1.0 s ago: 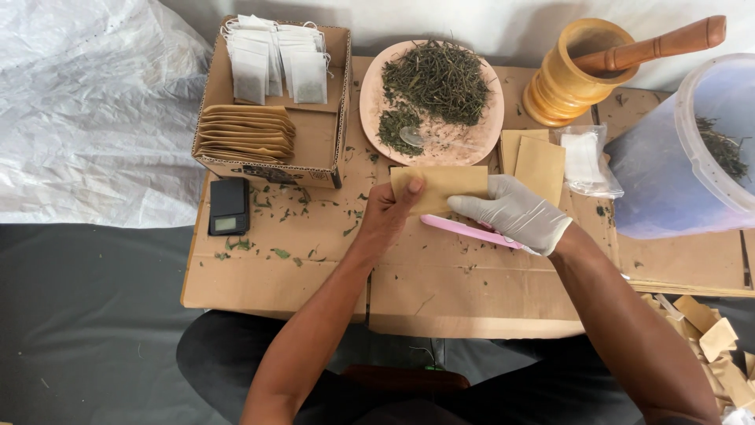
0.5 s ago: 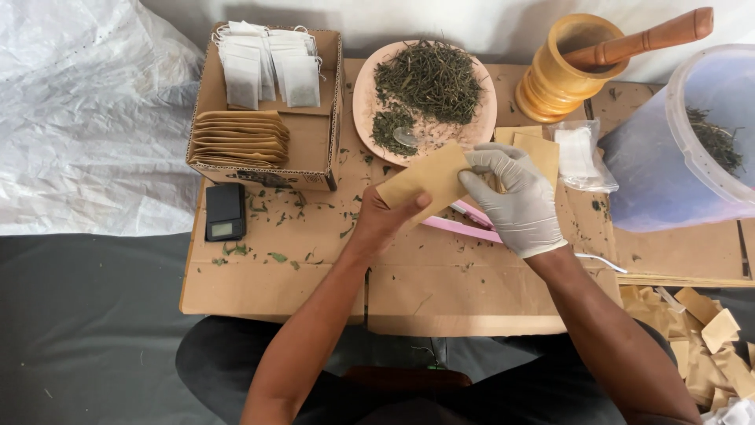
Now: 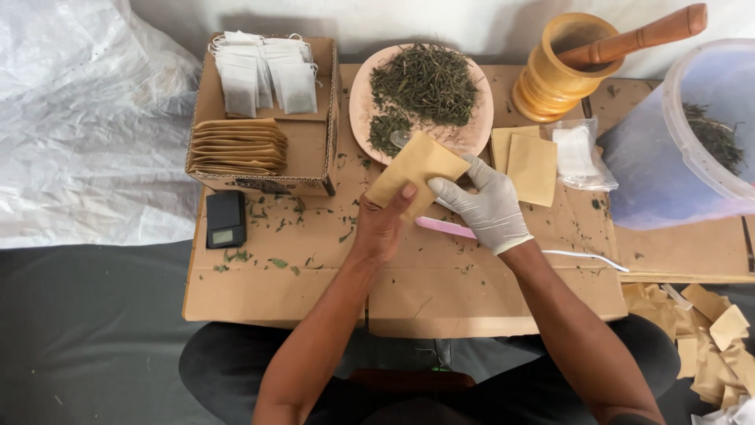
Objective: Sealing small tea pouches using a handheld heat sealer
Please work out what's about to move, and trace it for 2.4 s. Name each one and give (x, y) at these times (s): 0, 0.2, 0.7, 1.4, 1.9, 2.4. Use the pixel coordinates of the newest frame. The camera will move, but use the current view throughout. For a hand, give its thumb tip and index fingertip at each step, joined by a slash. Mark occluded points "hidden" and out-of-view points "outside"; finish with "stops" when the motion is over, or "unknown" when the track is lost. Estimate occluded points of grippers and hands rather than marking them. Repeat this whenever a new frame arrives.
brown kraft paper pouch: (416, 176) (419, 177) (426, 208) (430, 228) (433, 232) (431, 242)
left hand: (415, 182)/(415, 166) (415, 185)/(416, 170) (422, 195)/(417, 193) (431, 194)/(432, 189) (419, 196)/(425, 185) (414, 201)/(422, 198)
right hand: (425, 187)/(442, 163) (415, 191)/(428, 167) (429, 214)/(432, 203) (443, 192)/(439, 183) (449, 211)/(441, 193) (451, 216)/(439, 207)

